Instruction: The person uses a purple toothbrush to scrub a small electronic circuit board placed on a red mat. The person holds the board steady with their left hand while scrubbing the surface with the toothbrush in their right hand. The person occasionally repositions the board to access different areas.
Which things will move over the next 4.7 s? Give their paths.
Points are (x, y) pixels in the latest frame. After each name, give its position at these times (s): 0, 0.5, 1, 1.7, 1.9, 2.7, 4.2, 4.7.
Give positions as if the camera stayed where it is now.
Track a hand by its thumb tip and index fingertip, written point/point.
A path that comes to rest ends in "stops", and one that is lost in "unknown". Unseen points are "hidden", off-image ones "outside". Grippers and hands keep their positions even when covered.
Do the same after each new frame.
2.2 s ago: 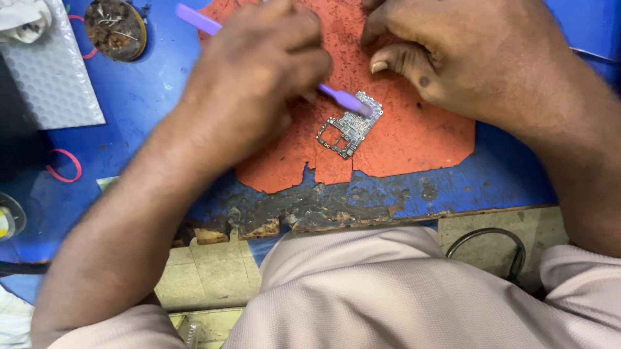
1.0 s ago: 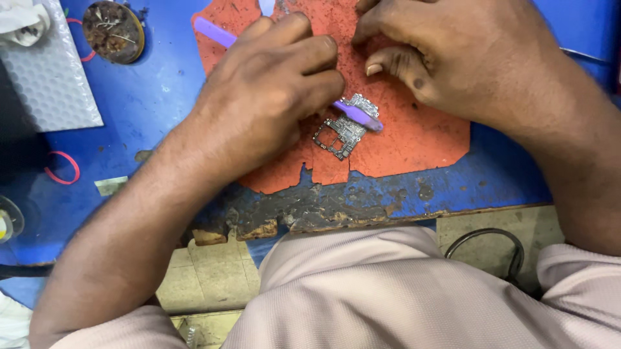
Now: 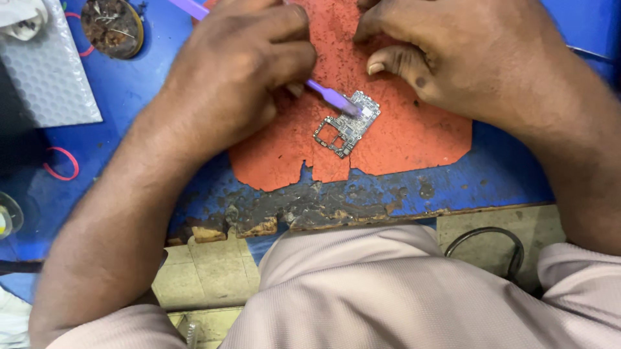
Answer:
purple toothbrush: (318, 88) (321, 99) (327, 117) (312, 99) (326, 115) (339, 122) (322, 86) (342, 105)
left hand: (294, 91)/(300, 81) (290, 100)/(293, 89) (309, 113)/(306, 106) (289, 92)/(291, 82) (306, 111)/(316, 96) (322, 121)/(314, 116) (304, 87)/(300, 78) (324, 112)/(317, 100)
right hand: (370, 73)/(365, 36) (371, 74)/(361, 36) (364, 74)/(352, 36) (369, 76)/(363, 38) (368, 72)/(356, 34) (371, 70)/(364, 41) (372, 73)/(367, 46) (373, 65)/(362, 42)

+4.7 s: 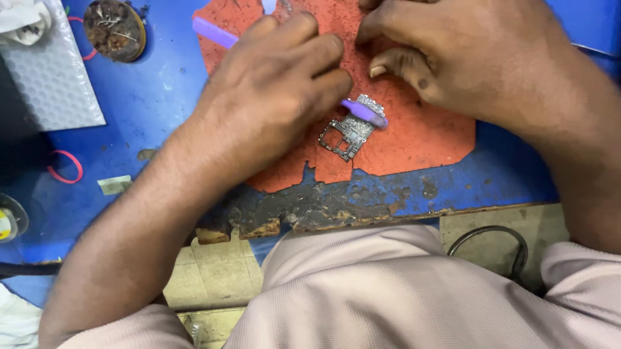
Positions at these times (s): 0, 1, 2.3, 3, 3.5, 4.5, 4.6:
purple toothbrush: (347, 104) (315, 88) (354, 115) (334, 91) (339, 93) (354, 108) (352, 107)
left hand: (329, 111)/(322, 99) (300, 91)/(297, 80) (336, 116)/(328, 109) (316, 90)/(316, 79) (322, 89)/(319, 80) (328, 111)/(334, 98) (329, 105)/(329, 96)

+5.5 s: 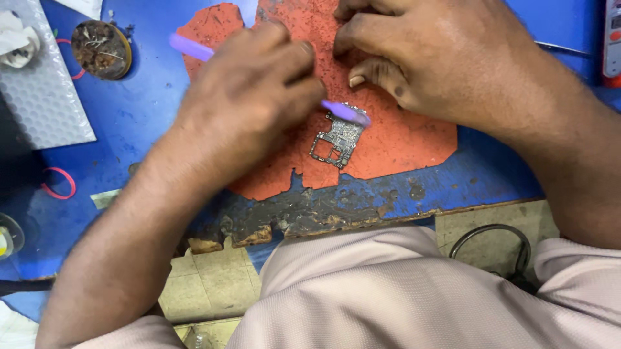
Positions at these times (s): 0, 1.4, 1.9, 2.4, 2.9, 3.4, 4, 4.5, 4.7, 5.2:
purple toothbrush: (329, 106) (336, 125) (309, 109) (316, 119) (328, 129) (308, 108) (308, 109) (319, 117) (331, 127) (314, 106)
left hand: (306, 111)/(306, 97) (312, 129)/(311, 120) (291, 106)/(295, 94) (289, 116)/(285, 110) (311, 130)/(303, 121) (284, 106)/(282, 103) (285, 107)/(286, 100) (299, 117)/(293, 109) (308, 130)/(303, 122) (280, 110)/(278, 103)

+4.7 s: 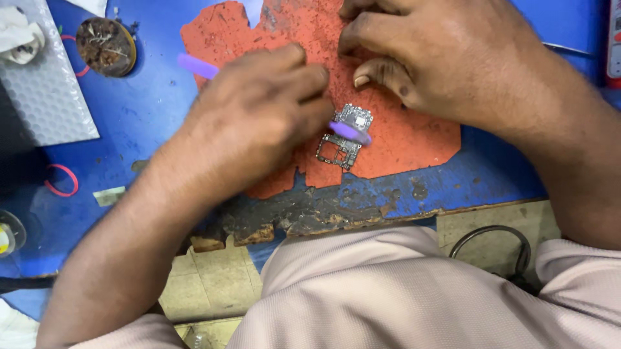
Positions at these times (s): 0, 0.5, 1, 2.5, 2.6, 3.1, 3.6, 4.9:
purple toothbrush: (335, 126) (319, 105) (336, 123) (335, 118) (319, 102) (345, 118) (324, 138) (384, 47)
small circuit board: (346, 137) (346, 137) (346, 137) (346, 137) (346, 137) (346, 137) (371, 143) (319, 109)
left hand: (312, 129)/(307, 121) (284, 109)/(283, 101) (318, 126)/(310, 119) (310, 130)/(306, 116) (301, 100)/(292, 93) (321, 131)/(319, 114) (327, 109)/(307, 95) (308, 145)/(325, 70)
right hand: (366, 77)/(347, 44) (368, 82)/(354, 42) (356, 80)/(342, 43) (362, 76)/(342, 45) (362, 84)/(348, 43) (361, 78)/(343, 48) (344, 112)/(334, 70) (421, 16)/(404, 12)

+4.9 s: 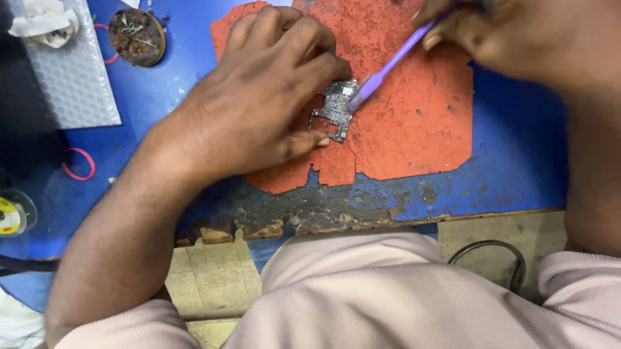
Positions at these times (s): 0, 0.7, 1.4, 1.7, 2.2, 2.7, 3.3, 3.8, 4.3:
purple toothbrush: (400, 54) (393, 56) (395, 59) (398, 54) (370, 97) (386, 51) (377, 63) (362, 86) (380, 55)
left hand: (322, 144)/(345, 72) (311, 139)/(353, 88) (307, 142)/(341, 82) (307, 142)/(342, 83) (315, 140)/(345, 81) (306, 146)/(337, 80) (303, 122)/(339, 79) (303, 122)/(343, 79) (305, 110)/(337, 82)
right hand: (438, 27)/(422, 22) (425, 46)/(401, 41) (417, 52)/(404, 44) (428, 47)/(403, 42) (415, 68)/(398, 68) (421, 53)/(392, 46) (419, 56)/(387, 51) (420, 57)/(386, 53) (415, 44)/(392, 49)

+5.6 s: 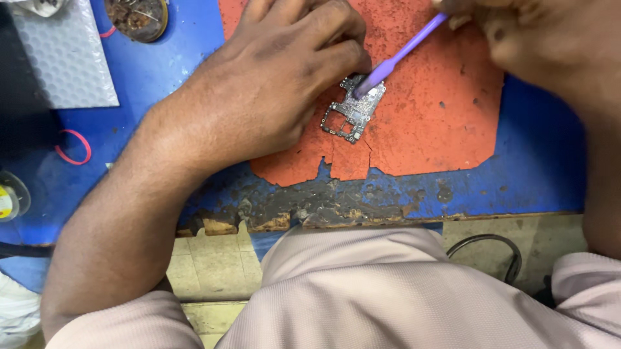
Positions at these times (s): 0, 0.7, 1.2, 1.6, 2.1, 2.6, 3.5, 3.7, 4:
purple toothbrush: (413, 43) (419, 51) (403, 80) (395, 77) (384, 73) (407, 43) (389, 77) (422, 32) (422, 36)
right hand: (456, 31)/(421, 27) (469, 33)/(424, 26) (476, 47)/(430, 39) unknown

